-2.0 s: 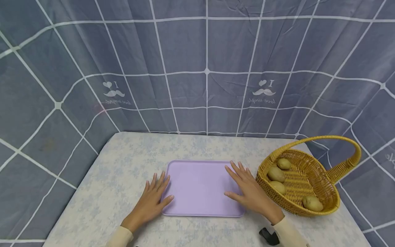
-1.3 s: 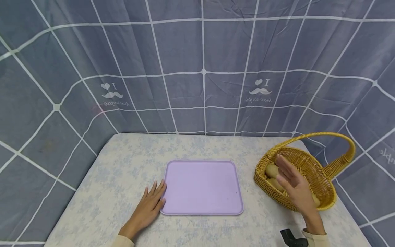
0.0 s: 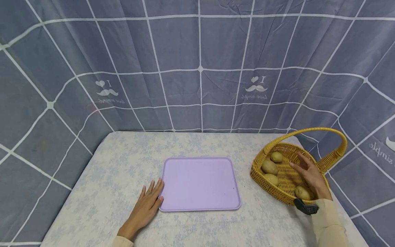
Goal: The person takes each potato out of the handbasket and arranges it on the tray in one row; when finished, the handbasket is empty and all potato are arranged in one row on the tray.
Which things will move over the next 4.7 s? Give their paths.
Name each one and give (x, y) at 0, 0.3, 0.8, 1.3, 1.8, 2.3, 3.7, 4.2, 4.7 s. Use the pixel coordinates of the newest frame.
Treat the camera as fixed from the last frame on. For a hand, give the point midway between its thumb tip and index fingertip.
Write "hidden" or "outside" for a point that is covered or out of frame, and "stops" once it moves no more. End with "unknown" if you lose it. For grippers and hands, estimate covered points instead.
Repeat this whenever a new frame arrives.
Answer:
yellow potato with a dark spot: (302, 193) (302, 193) (302, 193) (302, 193) (302, 193) (302, 196) (210, 164) (178, 176) (175, 177)
right hand: (294, 158) (290, 163) (284, 170) (289, 177) (291, 185) (293, 190) (209, 159) (174, 171) (169, 172)

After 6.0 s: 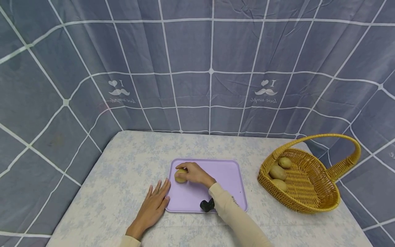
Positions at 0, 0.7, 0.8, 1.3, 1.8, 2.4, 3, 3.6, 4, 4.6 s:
small round yellow potato: (285, 163) (285, 163) (285, 163) (285, 163) (285, 163) (285, 163) (287, 161) (299, 153) (314, 152) (298, 147)
right hand: (174, 172) (226, 156) (241, 157) (302, 160) (302, 151) (286, 157) (285, 159) (300, 151) (316, 153) (303, 150)

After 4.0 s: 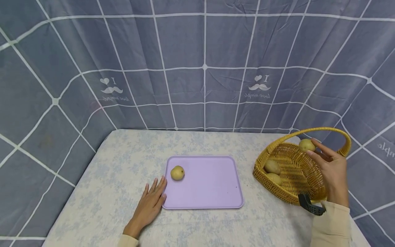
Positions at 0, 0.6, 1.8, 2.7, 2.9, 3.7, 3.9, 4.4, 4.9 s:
small round yellow potato: (307, 145) (291, 140) (200, 157) (194, 172) stops
right hand: (310, 146) (297, 143) (200, 158) (191, 172) (190, 173) (189, 174) (189, 174) (222, 161) (283, 163)

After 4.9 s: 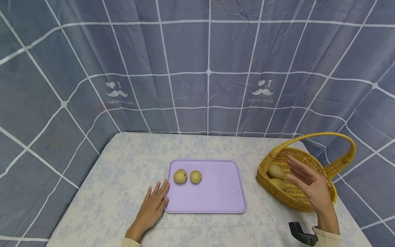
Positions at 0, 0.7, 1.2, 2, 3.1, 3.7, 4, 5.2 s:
large brownish oval potato: (276, 172) (276, 172) (276, 172) (275, 174) (275, 173) (275, 173) (277, 170) (296, 163)
right hand: (288, 168) (290, 153) (284, 157) (273, 168) (273, 170) (274, 169) (278, 165) (299, 161)

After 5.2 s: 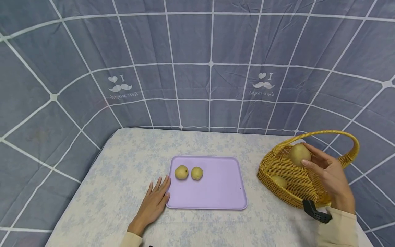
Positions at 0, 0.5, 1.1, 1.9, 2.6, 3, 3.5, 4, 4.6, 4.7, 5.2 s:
large brownish oval potato: (300, 155) (296, 152) (260, 159) (220, 166) (217, 173) stops

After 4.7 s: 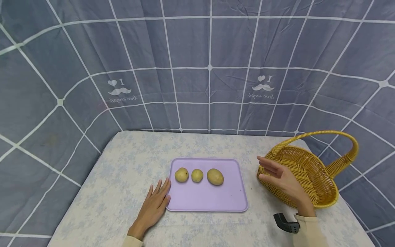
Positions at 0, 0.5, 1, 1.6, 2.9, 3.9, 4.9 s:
pale yellow oval potato: (277, 182) (277, 182) (277, 182) (277, 182) (277, 180) (285, 175) (260, 165)
right hand: (259, 167) (294, 166) (289, 157) (274, 164) (269, 177) (281, 170) (257, 162)

